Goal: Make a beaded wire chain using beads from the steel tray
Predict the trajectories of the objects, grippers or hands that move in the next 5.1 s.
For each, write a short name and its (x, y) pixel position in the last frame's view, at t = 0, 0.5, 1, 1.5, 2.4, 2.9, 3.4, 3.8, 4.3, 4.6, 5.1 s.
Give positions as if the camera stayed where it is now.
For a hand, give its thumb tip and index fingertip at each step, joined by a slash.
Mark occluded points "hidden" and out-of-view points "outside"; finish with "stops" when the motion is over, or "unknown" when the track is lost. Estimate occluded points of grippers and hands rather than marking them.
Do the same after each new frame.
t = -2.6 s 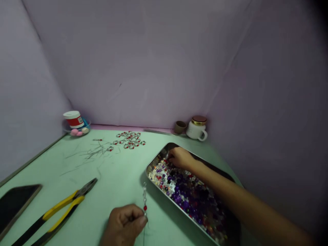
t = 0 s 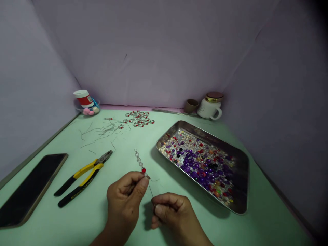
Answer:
beaded wire chain with red and clear beads: (143, 170) (140, 167) (143, 175) (142, 169) (151, 177) (158, 181) (156, 179) (163, 184) (166, 185) (164, 184) (160, 181)
small clear bead: (155, 207) (155, 207) (156, 207) (155, 205) (157, 210) (164, 220) (165, 206) (165, 196) (167, 194) (167, 195) (165, 197)
left hand: (146, 180)/(145, 184) (144, 176)/(143, 180) (145, 183)/(147, 189) (145, 178)/(145, 184) (153, 185)/(149, 189) (159, 189)/(155, 196) (157, 189)/(155, 195) (169, 193)/(163, 205) (168, 197)/(174, 208) (168, 197)/(168, 209) (167, 194)/(165, 201)
right hand: (154, 209)/(153, 204) (154, 211)/(153, 203) (156, 209)/(153, 203) (156, 209)/(153, 201) (167, 209)/(162, 199) (168, 202)/(163, 195) (171, 216)/(158, 221) (174, 201)/(163, 203) (169, 199)/(166, 197) (171, 197)/(167, 199) (169, 200)/(167, 206)

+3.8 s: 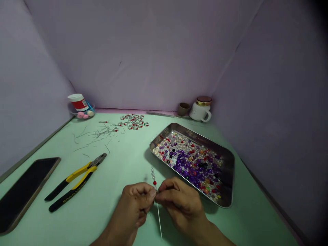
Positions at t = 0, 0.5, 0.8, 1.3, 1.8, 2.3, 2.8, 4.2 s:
beaded wire chain with red and clear beads: (155, 182) (158, 183) (156, 182) (152, 180) (154, 178) (154, 178) (151, 177) (160, 191)
left hand: (160, 191)/(154, 202) (159, 194)/(165, 205) (159, 194)/(159, 206) (158, 192)/(157, 199) (156, 185)/(157, 195) (159, 188)/(157, 195) (157, 187)/(152, 196) (165, 201)/(159, 212)
right hand: (164, 198)/(154, 200) (160, 197)/(157, 195) (162, 195)/(158, 196) (161, 197)/(159, 203) (159, 194)/(159, 196) (159, 194)/(159, 195) (153, 208)/(152, 211) (157, 203)/(161, 198)

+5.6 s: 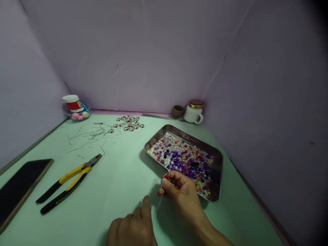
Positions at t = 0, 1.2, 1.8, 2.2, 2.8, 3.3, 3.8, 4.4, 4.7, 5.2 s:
beaded wire chain with red and clear beads: (167, 176) (156, 192) (153, 187) (153, 189) (152, 185) (152, 187) (154, 189) (157, 192) (158, 194) (160, 191)
left hand: (139, 216)/(145, 195) (156, 209)/(152, 209) (152, 202)/(149, 204) (152, 204)/(149, 207) (157, 197)/(149, 201) (154, 205)/(156, 205) (154, 207)/(151, 206) (156, 209)/(150, 206) (155, 210)/(152, 210) (154, 209)/(160, 218)
right hand: (160, 178)/(165, 180) (151, 201)/(158, 199) (150, 198)/(153, 202) (154, 204)/(154, 204) (153, 193)/(153, 191) (154, 193)/(153, 189) (153, 201)/(154, 199) (155, 203)/(157, 200) (156, 204)/(158, 202) (160, 199)/(159, 201)

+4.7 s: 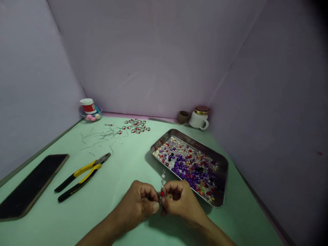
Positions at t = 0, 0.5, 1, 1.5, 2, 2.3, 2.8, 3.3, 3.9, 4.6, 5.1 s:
beaded wire chain with red and clear beads: (162, 193) (165, 190) (158, 180) (160, 185) (160, 185) (159, 183) (159, 184) (157, 183) (159, 183) (161, 180) (152, 174)
left hand: (160, 207)/(157, 206) (159, 207)/(164, 216) (160, 193)/(157, 199) (160, 198)/(157, 202) (160, 199)/(160, 203) (160, 196)/(159, 201) (159, 197)/(156, 202) (159, 196)/(155, 200) (159, 194)/(158, 201) (159, 197)/(158, 205) (156, 186)/(152, 190)
right hand: (160, 202)/(163, 200) (165, 197)/(164, 199) (159, 189)/(158, 191) (159, 189)/(160, 194) (159, 191)/(161, 195) (159, 191)/(158, 192) (161, 194)/(158, 199) (159, 194)/(159, 196) (158, 186)/(159, 191) (159, 184)/(159, 188) (153, 192)/(154, 191)

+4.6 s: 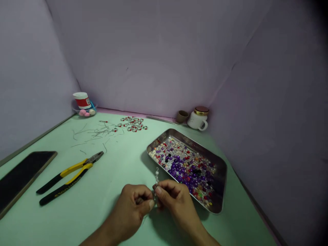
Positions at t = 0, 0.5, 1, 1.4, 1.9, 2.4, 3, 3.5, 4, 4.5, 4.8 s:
beaded wire chain with red and clear beads: (157, 186) (148, 179) (150, 183) (150, 184) (156, 192) (158, 191) stops
left hand: (154, 205)/(152, 214) (151, 193)/(146, 196) (152, 198)/(146, 200) (151, 197)/(144, 201) (155, 205)/(148, 209) (155, 204)/(152, 206) (153, 202)/(150, 206) (155, 203)/(152, 206) (157, 199)/(152, 208) stops
right hand: (154, 191)/(154, 194) (147, 200)/(149, 198) (151, 204)/(154, 208) (148, 213)/(148, 210) (150, 205)/(154, 201) (153, 201)/(158, 199) (151, 199)/(156, 196) (155, 199)/(157, 197) (152, 203)/(155, 195) stops

